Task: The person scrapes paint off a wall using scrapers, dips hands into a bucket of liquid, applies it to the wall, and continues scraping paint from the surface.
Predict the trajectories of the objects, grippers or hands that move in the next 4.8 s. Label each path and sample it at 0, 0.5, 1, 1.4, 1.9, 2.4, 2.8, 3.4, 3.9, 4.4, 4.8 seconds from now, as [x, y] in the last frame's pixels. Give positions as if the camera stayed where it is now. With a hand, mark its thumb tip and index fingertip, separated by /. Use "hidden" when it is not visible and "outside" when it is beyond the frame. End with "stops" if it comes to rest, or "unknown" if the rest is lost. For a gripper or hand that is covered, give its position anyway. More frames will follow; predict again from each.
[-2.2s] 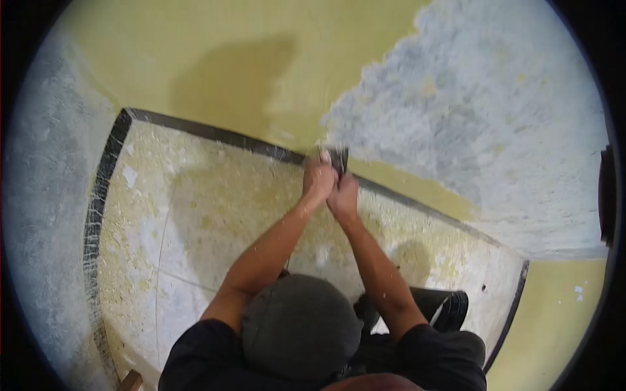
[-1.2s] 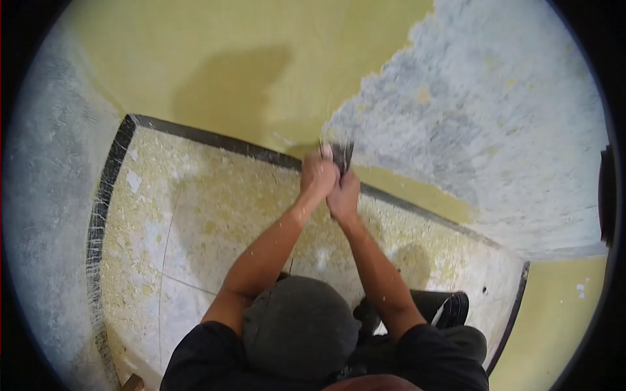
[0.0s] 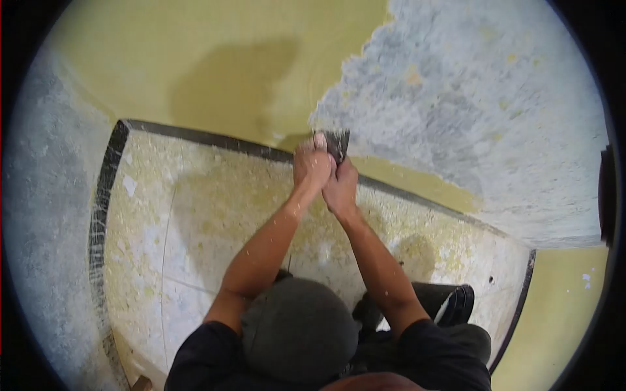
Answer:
metal paint scraper with wooden handle: [336, 150] [331, 146] [339, 136] [396, 163] [473, 175] [478, 200] [452, 316] [443, 315] [439, 315] [465, 321] [506, 289]
left hand: [320, 135]/[324, 156] [318, 136]/[328, 165] [323, 121]/[328, 149] [364, 132]/[370, 75] [378, 149]/[405, 137] [391, 217]/[411, 222] [450, 272]/[461, 283] [444, 305]/[442, 303] [426, 302]/[422, 299] [462, 312]/[465, 310] [476, 284]/[484, 276]
right hand: [329, 157]/[329, 154] [322, 156]/[322, 157] [331, 146]/[327, 146] [397, 165]/[377, 176] [475, 177]/[466, 173] [481, 213]/[483, 202] [456, 328]/[451, 327] [438, 320]/[434, 320] [436, 324]/[434, 323] [463, 329]/[461, 328] [511, 295]/[515, 290]

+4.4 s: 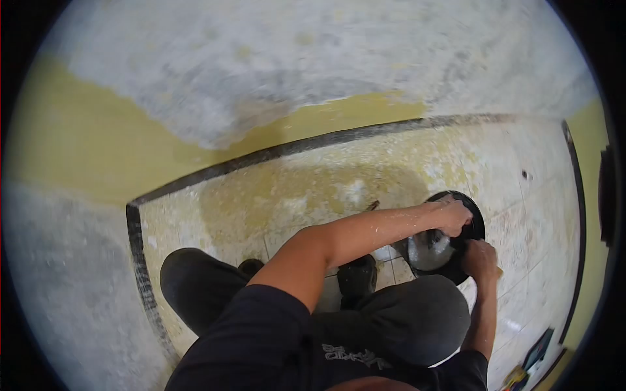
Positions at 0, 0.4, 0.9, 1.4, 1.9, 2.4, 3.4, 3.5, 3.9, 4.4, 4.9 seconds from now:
metal paint scraper with wooden handle: [469, 239] [461, 171] [261, 121] [276, 139] [261, 131] [281, 136] [272, 138] [271, 138] [268, 137] [273, 143] [276, 141]
left hand: [455, 230]/[462, 225] [428, 186]/[439, 171] [249, 129]/[262, 118] [268, 138]/[280, 138] [251, 136]/[263, 134] [268, 138]/[281, 139] [258, 138]/[269, 141] [257, 140]/[266, 145] [257, 137]/[266, 142] [262, 141]/[273, 144] [262, 140]/[273, 142]
right hand: [470, 251]/[468, 251] [473, 176]/[477, 165] [262, 125]/[281, 117] [266, 136]/[279, 138] [250, 131]/[265, 133] [275, 136]/[289, 141] [268, 135]/[268, 153] [266, 136]/[267, 153] [262, 134]/[264, 150] [267, 141]/[267, 152] [273, 140]/[276, 151]

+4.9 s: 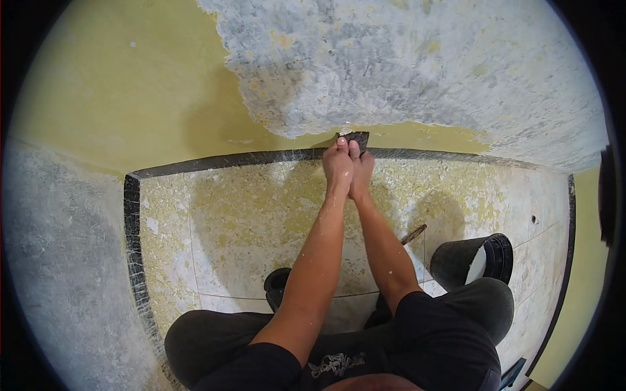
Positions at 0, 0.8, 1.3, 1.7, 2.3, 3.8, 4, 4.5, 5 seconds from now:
metal paint scraper with wooden handle: [355, 145] [347, 134] [329, 135] [363, 138] [354, 138] [351, 139] [350, 139] [347, 140] [329, 137]
left hand: [342, 139]/[351, 145] [335, 132]/[348, 132] [321, 136]/[332, 137] [352, 140]/[362, 139] [344, 142]/[351, 141] [340, 142]/[346, 140] [342, 143]/[345, 142] [337, 142]/[342, 141] [321, 141]/[327, 138]
right hand: [352, 142]/[347, 155] [345, 135]/[357, 138] [330, 139]/[341, 136] [361, 140]/[372, 144] [353, 143]/[365, 149] [351, 142]/[361, 146] [350, 142]/[361, 148] [345, 140]/[355, 147] [327, 139]/[338, 143]

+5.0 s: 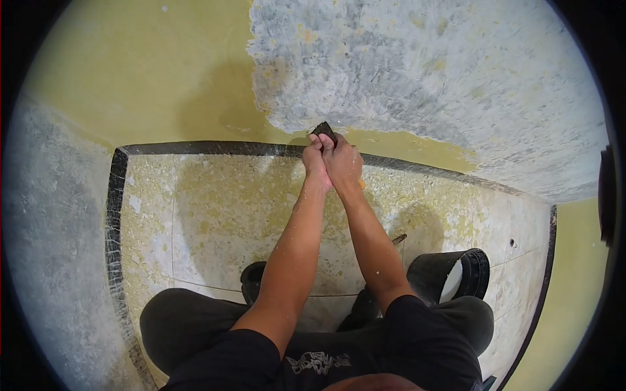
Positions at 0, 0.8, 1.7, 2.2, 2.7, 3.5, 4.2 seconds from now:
metal paint scraper with wooden handle: [326, 136] [340, 140] [343, 140] [339, 143] [343, 143] [350, 146] [349, 146]
left hand: [317, 139]/[324, 137] [329, 141]/[333, 140] [333, 143]/[338, 143] [326, 143]/[334, 144] [327, 138]/[338, 146] [337, 137]/[344, 147] [333, 136]/[338, 146]
right hand: [325, 138]/[333, 143] [341, 142]/[349, 149] [342, 142]/[349, 148] [336, 138]/[335, 150] [342, 138]/[341, 149] stops

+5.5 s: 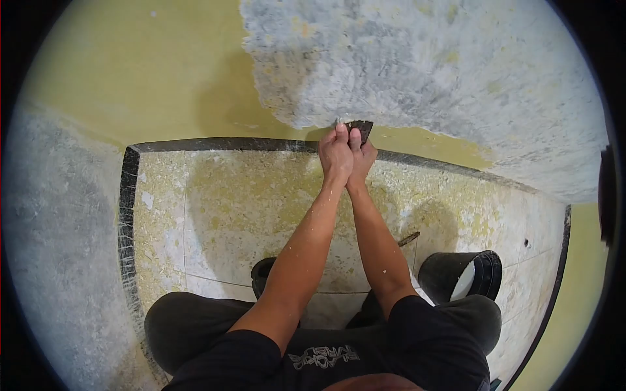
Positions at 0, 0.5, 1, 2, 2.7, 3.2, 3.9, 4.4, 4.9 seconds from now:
metal paint scraper with wooden handle: [357, 136] [332, 142] [343, 136] [324, 135] [340, 138] [346, 137] [325, 139] [309, 138] [320, 140]
left hand: [339, 124]/[348, 139] [316, 134]/[327, 138] [336, 138]/[345, 137] [318, 132]/[331, 134] [334, 135]/[342, 140] [342, 136]/[347, 137] [323, 137]/[333, 136] [310, 135]/[324, 131] [321, 137]/[332, 134]
right hand: [354, 130]/[347, 140] [328, 137]/[331, 144] [340, 135]/[351, 143] [325, 139]/[339, 142] [340, 151]/[350, 148] [348, 148]/[357, 146] [329, 148]/[338, 148] [317, 145]/[325, 145] [323, 145]/[334, 146]

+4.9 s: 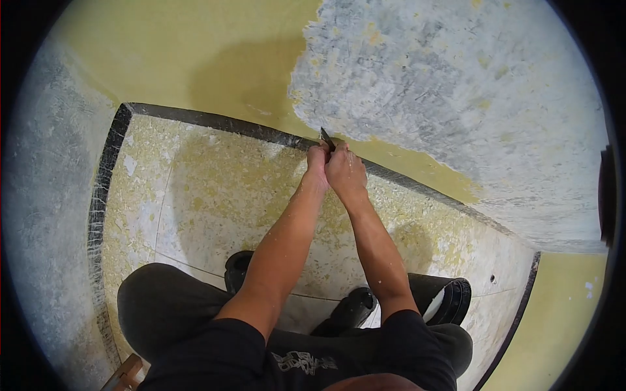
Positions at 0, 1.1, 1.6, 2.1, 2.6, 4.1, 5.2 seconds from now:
metal paint scraper with wooden handle: [329, 143] [324, 140] [305, 133] [320, 136] [312, 138] [308, 108] [312, 106]
left hand: [329, 140]/[341, 140] [322, 138]/[334, 137] [308, 135]/[319, 132] [319, 134]/[332, 133] [307, 138]/[325, 136] [300, 100]/[305, 112] [299, 103]/[302, 116]
right hand: [333, 149]/[342, 153] [329, 149]/[336, 151] [315, 144]/[322, 147] [326, 147]/[332, 150] [317, 148]/[326, 149] [312, 120]/[316, 122] [313, 122]/[316, 118]

